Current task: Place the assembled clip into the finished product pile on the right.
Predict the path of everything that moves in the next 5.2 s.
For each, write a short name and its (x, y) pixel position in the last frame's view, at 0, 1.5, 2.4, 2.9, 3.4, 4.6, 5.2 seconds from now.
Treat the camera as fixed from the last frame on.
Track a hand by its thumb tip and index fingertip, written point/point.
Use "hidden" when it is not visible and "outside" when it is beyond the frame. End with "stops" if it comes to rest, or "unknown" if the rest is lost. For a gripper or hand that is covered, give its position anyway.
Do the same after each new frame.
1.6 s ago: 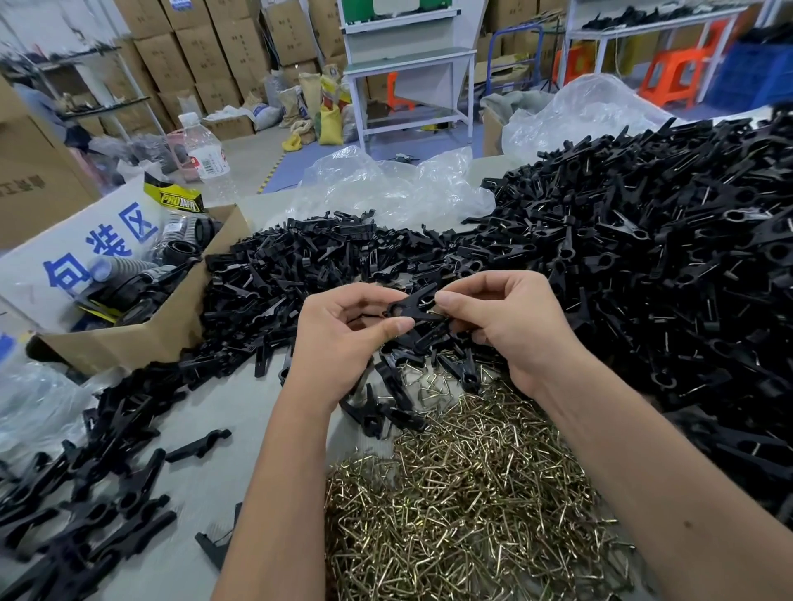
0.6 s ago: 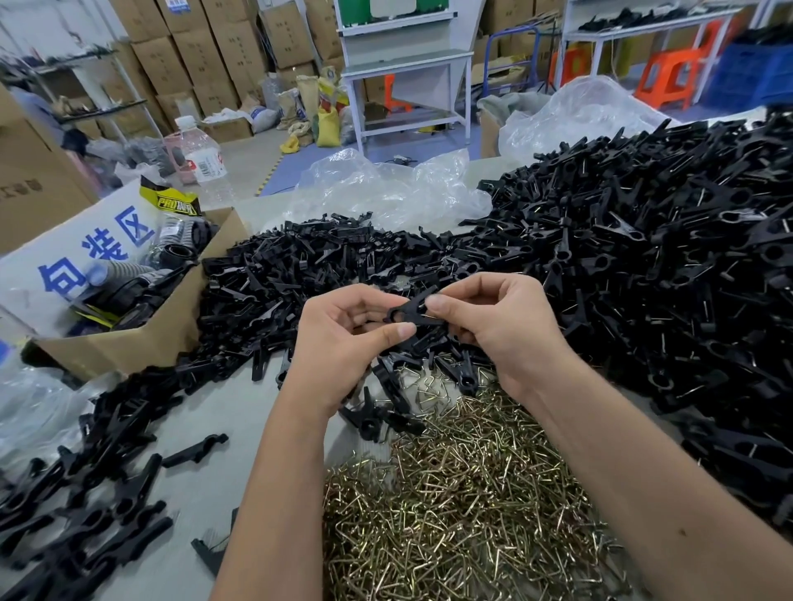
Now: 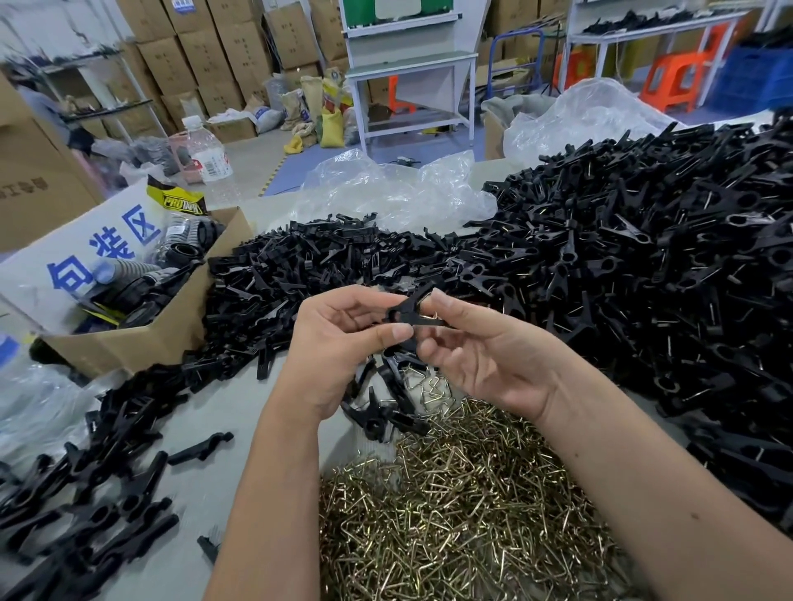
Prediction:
black plastic spring clip: (415, 310) (427, 294) hidden hidden hidden hidden hidden
black plastic spring clip: hidden hidden (379, 372) (366, 351) (392, 331) (409, 313) (406, 303)
brass wire spring: hidden hidden (411, 379) (429, 308) (412, 335) (428, 316) (449, 295)
left hand: (409, 333)/(403, 304) (408, 310)/(392, 299) (404, 399)/(411, 374) (391, 338)/(381, 338) (402, 327)/(403, 329) (421, 325)/(411, 296) (395, 308)/(399, 292)
right hand: (425, 308)/(402, 312) (443, 288)/(416, 275) (408, 385)/(422, 389) (431, 317)/(433, 319) (421, 341)/(418, 328) (422, 324)/(434, 317) (440, 301)/(458, 297)

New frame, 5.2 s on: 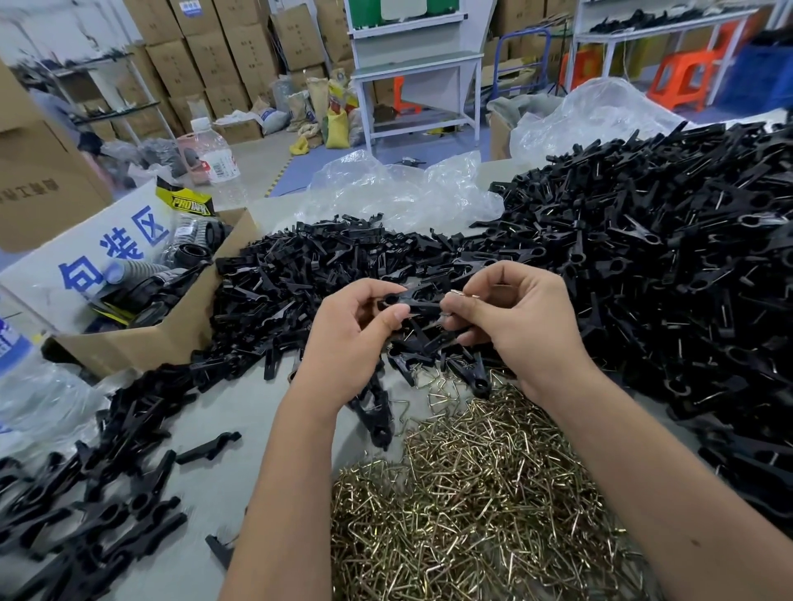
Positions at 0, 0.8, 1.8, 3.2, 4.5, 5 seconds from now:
black plastic spring clip: (413, 304) (420, 301) (428, 306) (427, 319) hidden hidden
black plastic spring clip: hidden hidden hidden hidden (355, 361) (350, 325)
brass wire spring: (456, 296) (437, 313) hidden hidden hidden hidden
left hand: (402, 309)/(406, 293) (404, 313)/(408, 287) (420, 318)/(420, 287) (428, 343)/(400, 313) (361, 383)/(350, 354) (348, 310)/(346, 303)
right hand: (447, 302)/(465, 298) (442, 314)/(443, 297) (444, 284)/(436, 300) (449, 303)/(410, 296) (381, 383)/(366, 387) (388, 379)/(382, 371)

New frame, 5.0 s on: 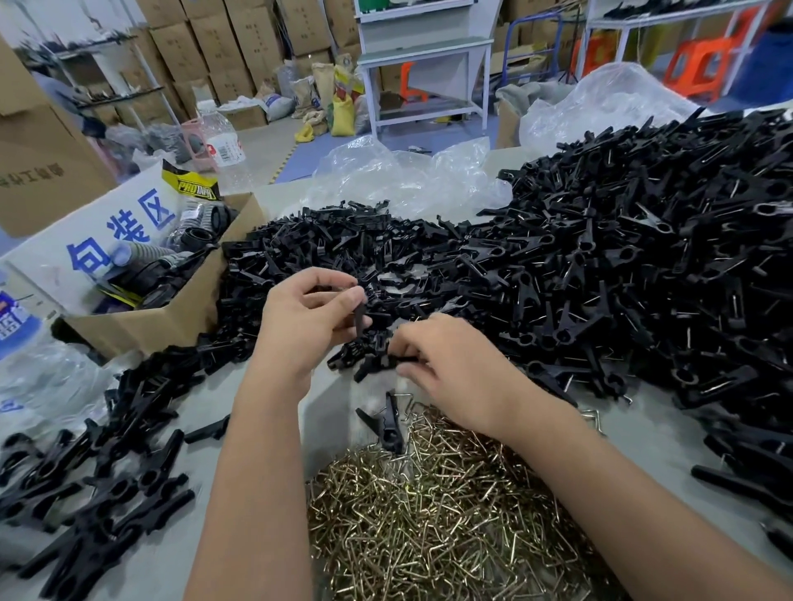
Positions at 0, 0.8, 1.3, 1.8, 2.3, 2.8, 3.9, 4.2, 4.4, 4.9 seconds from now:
black plastic spring clip: (357, 310) (403, 303) (407, 301) (410, 301) (361, 273) (382, 277) (425, 286) (432, 288) (430, 290) (430, 296)
brass wire spring: hidden hidden hidden hidden (402, 392) (427, 314) (444, 293) (447, 295) (449, 295) (454, 298)
left hand: (355, 295)/(353, 287) (387, 284)/(384, 279) (393, 292)/(386, 286) (394, 292)/(404, 277) (344, 266)/(350, 261) (376, 291)/(367, 275) (409, 294)/(417, 285) (421, 303)/(418, 290) (432, 310)/(418, 283) (415, 308)/(410, 279)
right hand: (394, 363)/(388, 356) (425, 305)/(417, 282) (420, 308)/(421, 298) (420, 309)/(419, 298) (393, 403)/(393, 384) (436, 314)/(416, 310) (442, 288)/(443, 293) (445, 289)/(445, 292) (442, 287)/(444, 293) (453, 288)/(463, 289)

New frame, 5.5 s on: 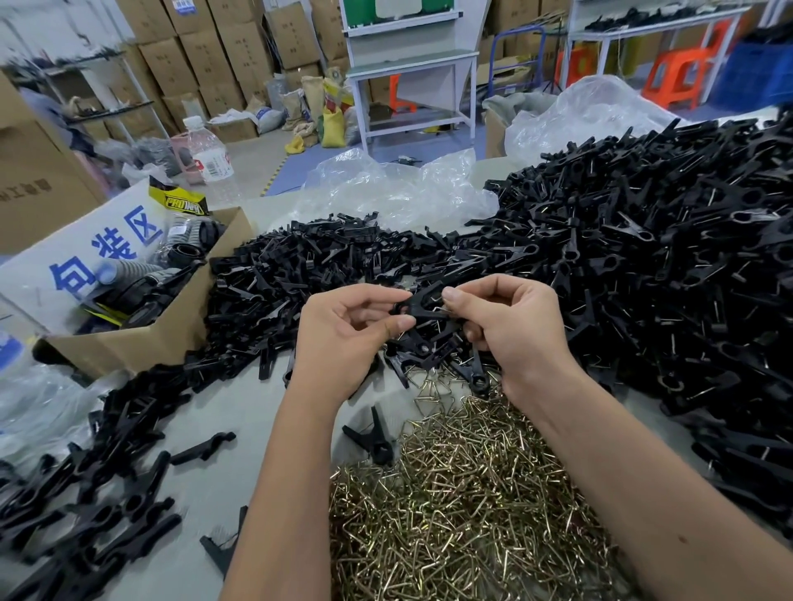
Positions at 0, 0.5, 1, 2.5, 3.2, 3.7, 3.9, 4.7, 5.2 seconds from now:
black plastic spring clip: hidden hidden hidden hidden (360, 358) (365, 331) (392, 329) (384, 316) (412, 316)
left hand: (412, 322)/(409, 294) (421, 328)/(415, 302) (412, 330)/(402, 295) (436, 338)/(392, 315) (388, 386)/(370, 354) (371, 337)/(360, 340) (393, 334)/(391, 334) (376, 305)/(367, 281) (401, 318)/(408, 302)
right hand: (443, 296)/(453, 300) (438, 301)/(451, 306) (429, 292)/(410, 315) (456, 304)/(423, 295) (466, 291)/(470, 230) (407, 362)/(385, 322) (401, 346)/(385, 290) (431, 309)/(426, 296) (431, 324)/(429, 299)

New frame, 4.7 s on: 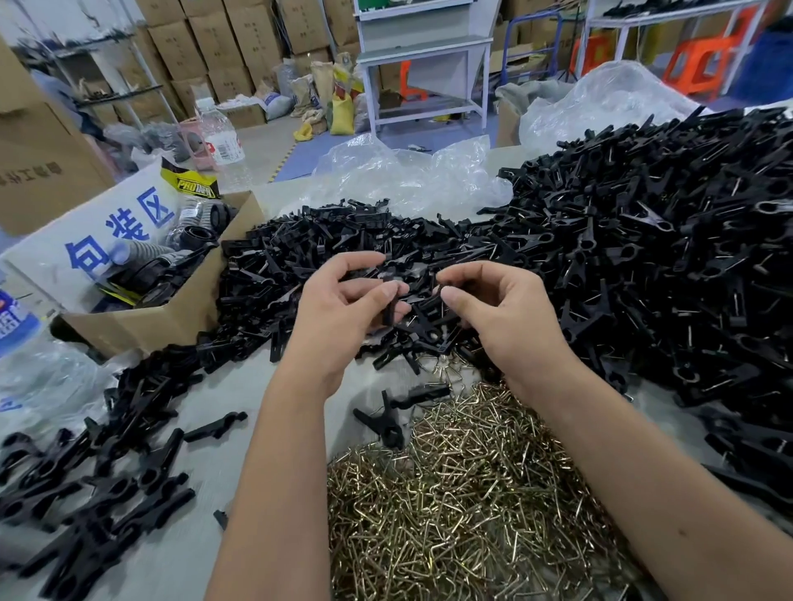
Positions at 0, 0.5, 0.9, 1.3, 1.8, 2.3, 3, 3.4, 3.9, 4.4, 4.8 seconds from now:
black plastic spring clip: (396, 301) (425, 302) (433, 308) (432, 310) (388, 295) (377, 292) (415, 302) (427, 305) (431, 292) (424, 291) (430, 293)
brass wire spring: hidden hidden hidden hidden hidden (426, 365) (437, 299) (436, 301) hidden hidden hidden
left hand: (389, 290)/(380, 265) (414, 303)/(421, 287) (422, 305)/(424, 290) (425, 310)/(426, 277) (378, 295)/(368, 285) (373, 291)/(361, 281) (406, 323)/(399, 293) (418, 324)/(412, 293) (431, 310)/(418, 279) (420, 309)/(409, 281) (424, 312)/(417, 281)
right hand: (444, 295)/(440, 282) (444, 310)/(442, 285) (447, 304)/(431, 266) (445, 306)/(427, 292) (424, 346)/(433, 346) (400, 381)/(406, 384) (438, 303)/(439, 297) (438, 299)/(465, 282) (450, 285)/(450, 298) (448, 278)/(432, 292) (454, 288)/(412, 282)

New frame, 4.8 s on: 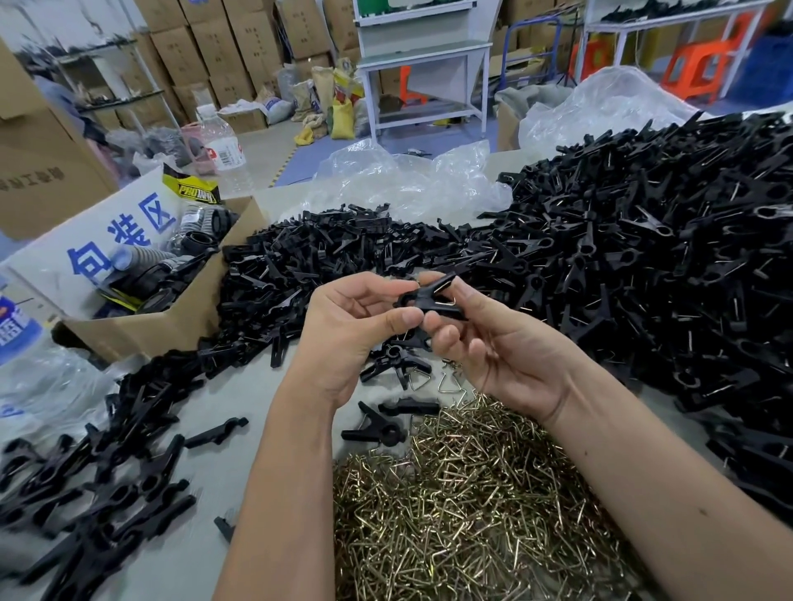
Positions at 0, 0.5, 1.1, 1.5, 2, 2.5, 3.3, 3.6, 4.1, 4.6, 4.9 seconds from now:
black plastic spring clip: (430, 299) (437, 304) (446, 304) hidden hidden hidden hidden hidden hidden hidden hidden
black plastic spring clip: hidden hidden (400, 360) (395, 358) (393, 354) (374, 346) (396, 302) (416, 308) (428, 308) stops
left hand: (424, 318)/(418, 287) (428, 324)/(411, 288) (442, 322)/(413, 295) (409, 367)/(393, 351) (398, 348)/(391, 345) (377, 360)/(367, 348) (401, 293)/(402, 293) (411, 294)/(418, 282) (430, 309)/(424, 283) (426, 307)/(421, 284) (424, 309)/(417, 285)
right hand: (454, 294)/(413, 288) (458, 291)/(421, 317) (463, 294)/(433, 280) (480, 273)/(496, 225) (412, 366)/(399, 324) (416, 357)/(410, 351) (449, 292)/(454, 286) (444, 299)/(455, 283) (434, 306)/(444, 297) (436, 302)/(443, 296) (438, 305)/(438, 299)

